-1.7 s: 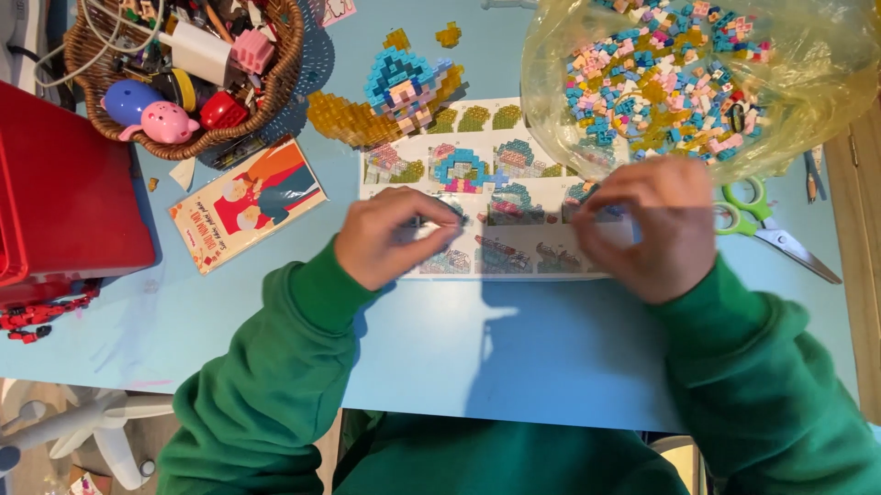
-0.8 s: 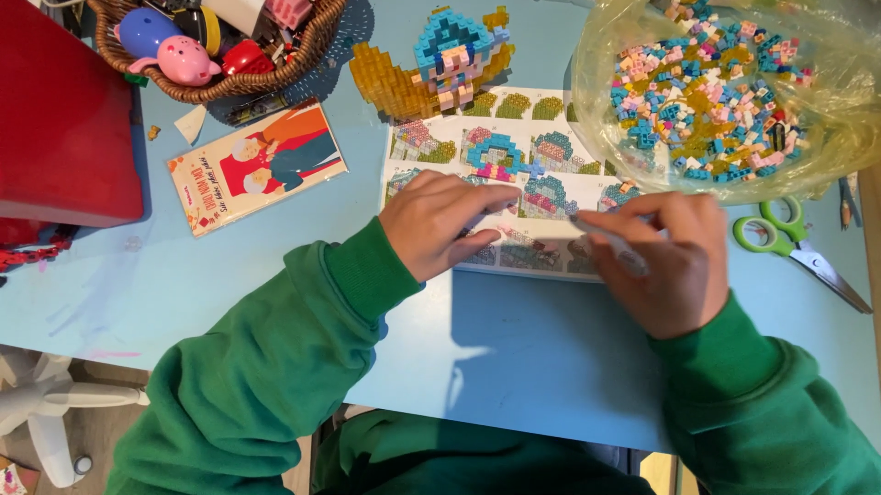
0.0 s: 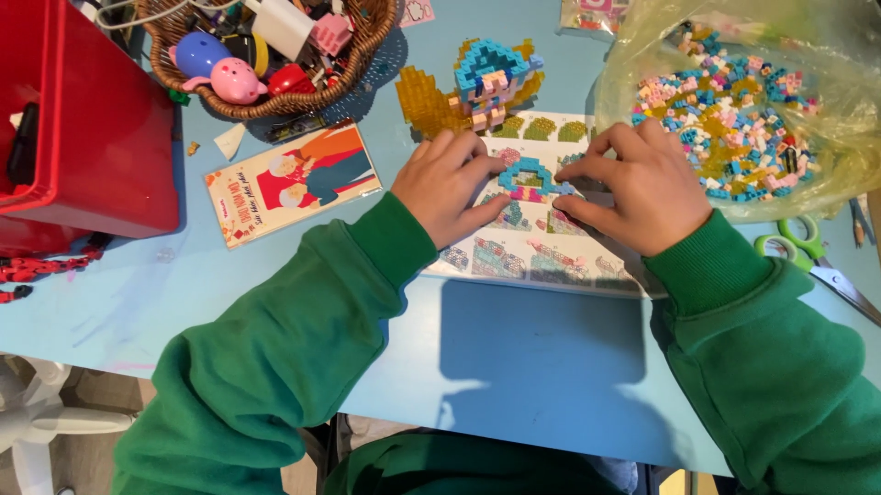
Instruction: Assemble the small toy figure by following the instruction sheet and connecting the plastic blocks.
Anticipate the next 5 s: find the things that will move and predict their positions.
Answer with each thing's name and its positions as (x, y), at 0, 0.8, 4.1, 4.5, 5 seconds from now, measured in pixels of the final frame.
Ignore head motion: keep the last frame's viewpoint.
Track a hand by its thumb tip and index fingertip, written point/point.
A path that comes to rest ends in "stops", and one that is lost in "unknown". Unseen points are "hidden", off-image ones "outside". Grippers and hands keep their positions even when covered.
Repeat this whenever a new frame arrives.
block figure on yellow crescent moon: (482, 96) (454, 91) (472, 129) stops
blue and pink block hair ring: (527, 180) (477, 41) (484, 92) stops
left hand: (508, 196)/(501, 163) (429, 98)/(411, 54) (428, 141)/(420, 90) stops
right hand: (559, 205)/(562, 171) (533, 57)/(532, 29) unknown

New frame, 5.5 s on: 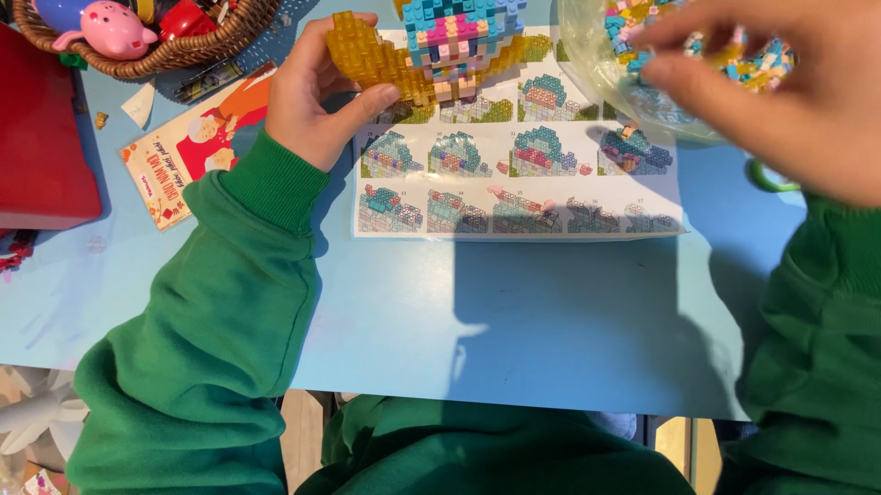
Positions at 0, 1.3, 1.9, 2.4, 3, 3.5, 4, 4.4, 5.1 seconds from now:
block figure on yellow crescent moon: (446, 69) (432, 78) (452, 75) (458, 79) (464, 83) (458, 95) (454, 95) stops
blue and pink block hair ring: (454, 18) (445, 37) (459, 40) stops
left hand: (393, 92)/(371, 26) (450, 94)/outside (461, 76)/(458, 4) (462, 83)/(454, 17) (461, 64)/(454, 16) (454, 57)/(453, 15) (448, 56)/(447, 19) (448, 61)/(443, 22) (459, 66)/(448, 26)

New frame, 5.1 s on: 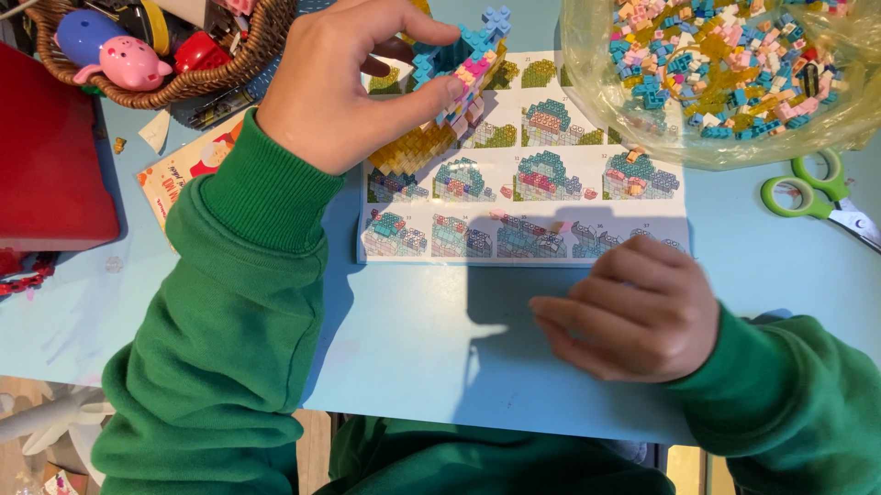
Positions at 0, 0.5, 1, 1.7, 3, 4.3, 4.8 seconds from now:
block figure on yellow crescent moon: (452, 115) (448, 117) (441, 131) (449, 129) (460, 132) (485, 151) (482, 147)
blue and pink block hair ring: (461, 60) (463, 61) (459, 102) (466, 88) (481, 105) (479, 89) (478, 94)
left hand: (457, 82)/(446, 43) (459, 87)/(463, 29) (450, 66)/(467, 11) (448, 93)/(484, 40) (473, 105)/(494, 42) (489, 127)/(467, 37) (493, 121)/(466, 37)
right hand: (538, 321)/(541, 305) (571, 217)/(567, 175) (452, 159)/(447, 56) (453, 165)/(449, 70) (470, 153)/(452, 55) (485, 138)/(470, 75) (490, 139)/(475, 73)

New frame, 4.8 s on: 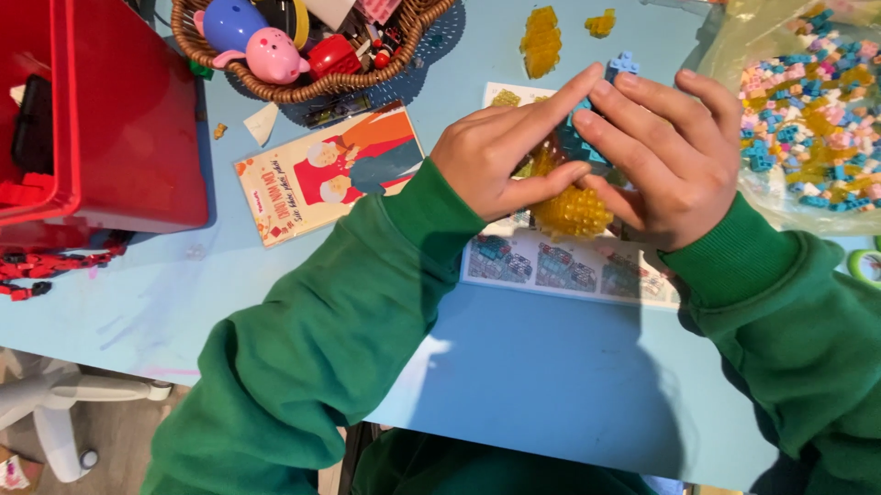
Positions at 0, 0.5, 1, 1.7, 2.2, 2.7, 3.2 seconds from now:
block figure on yellow crescent moon: (575, 186) (595, 172) (576, 162) (556, 173) (559, 180) (594, 179) (585, 146)
blue and pink block hair ring: (581, 135) (589, 120) (577, 126) (568, 151) (570, 153) (603, 157) (618, 114)
left hand: (585, 161)/(590, 82) (603, 171)/(553, 114) (572, 182)/(505, 96) (565, 181)/(577, 132) (568, 179)/(576, 155) (595, 267)/(567, 159) (541, 194)/(491, 131)
right hand: (586, 179)/(581, 114) (654, 162)/(629, 104) (633, 161)/(600, 124) (581, 174)/(570, 86) (593, 178)/(574, 86) (654, 173)/(670, 133) (656, 139)/(628, 62)

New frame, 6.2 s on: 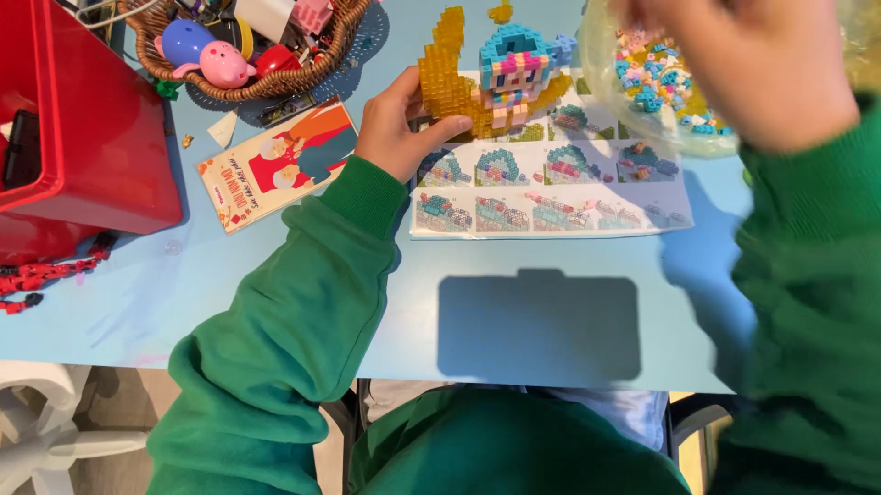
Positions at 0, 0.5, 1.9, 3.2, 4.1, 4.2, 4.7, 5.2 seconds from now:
block figure on yellow crescent moon: (501, 107) (499, 124) (558, 148) (547, 167) (553, 171) (552, 173) stops
blue and pink block hair ring: (515, 54) (507, 70) (574, 119) (567, 134) (573, 138) (573, 140) stops
tiny pale pink brick: hidden (591, 225) (604, 140) (594, 139) (603, 130) stops
left hand: (467, 119)/(452, 76) (461, 153)/(447, 105) (510, 162)/(497, 90) (595, 124)/(579, 111) (598, 123)/(579, 111) (598, 124)/(579, 111) (598, 129)/(579, 114) (597, 134)/(577, 117)
right hand: (634, 35)/(630, 62) (601, 227)/(589, 207) (614, 144)/(623, 117) (595, 145)/(604, 133) (615, 134)/(598, 133) (615, 136)/(597, 133) (619, 134)/(605, 129) (612, 145)/(608, 125)

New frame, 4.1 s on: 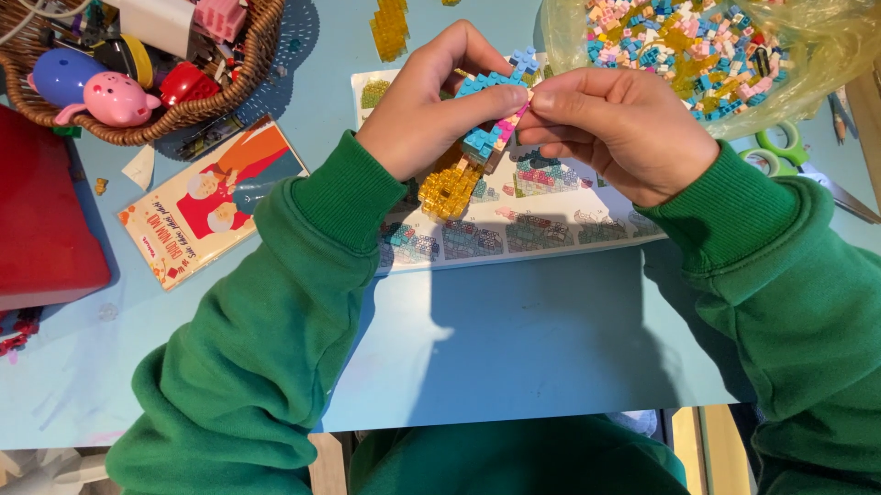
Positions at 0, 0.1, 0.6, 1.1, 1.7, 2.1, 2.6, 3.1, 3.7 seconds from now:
block figure on yellow crescent moon: (475, 151) (475, 153) (476, 157) (476, 160) (478, 161) (476, 164) (479, 163) (474, 163) (461, 172)
blue and pink block hair ring: (491, 113) (492, 115) (493, 117) (492, 122) (492, 120) (487, 124) (488, 124) (488, 125) (483, 139)
tiny pale pink brick: (530, 98) (530, 99) (529, 98) (529, 103) (526, 97) (523, 100) (521, 104) (519, 111) (522, 134)
left hand: (516, 95)/(498, 81) (516, 96)/(497, 81) (516, 102)/(497, 85) (516, 107)/(496, 88) (515, 106)/(494, 87) (511, 109)/(489, 90) (513, 110)/(491, 93) (505, 116)/(491, 82) (501, 140)/(499, 100)
right hand: (541, 102)/(526, 101) (542, 104)/(526, 101) (545, 101)/(533, 96) (538, 114)/(535, 92) (544, 98)/(531, 89) (535, 96)/(534, 100) (531, 100)/(543, 103) (528, 108)/(542, 106) (539, 121)/(553, 105)

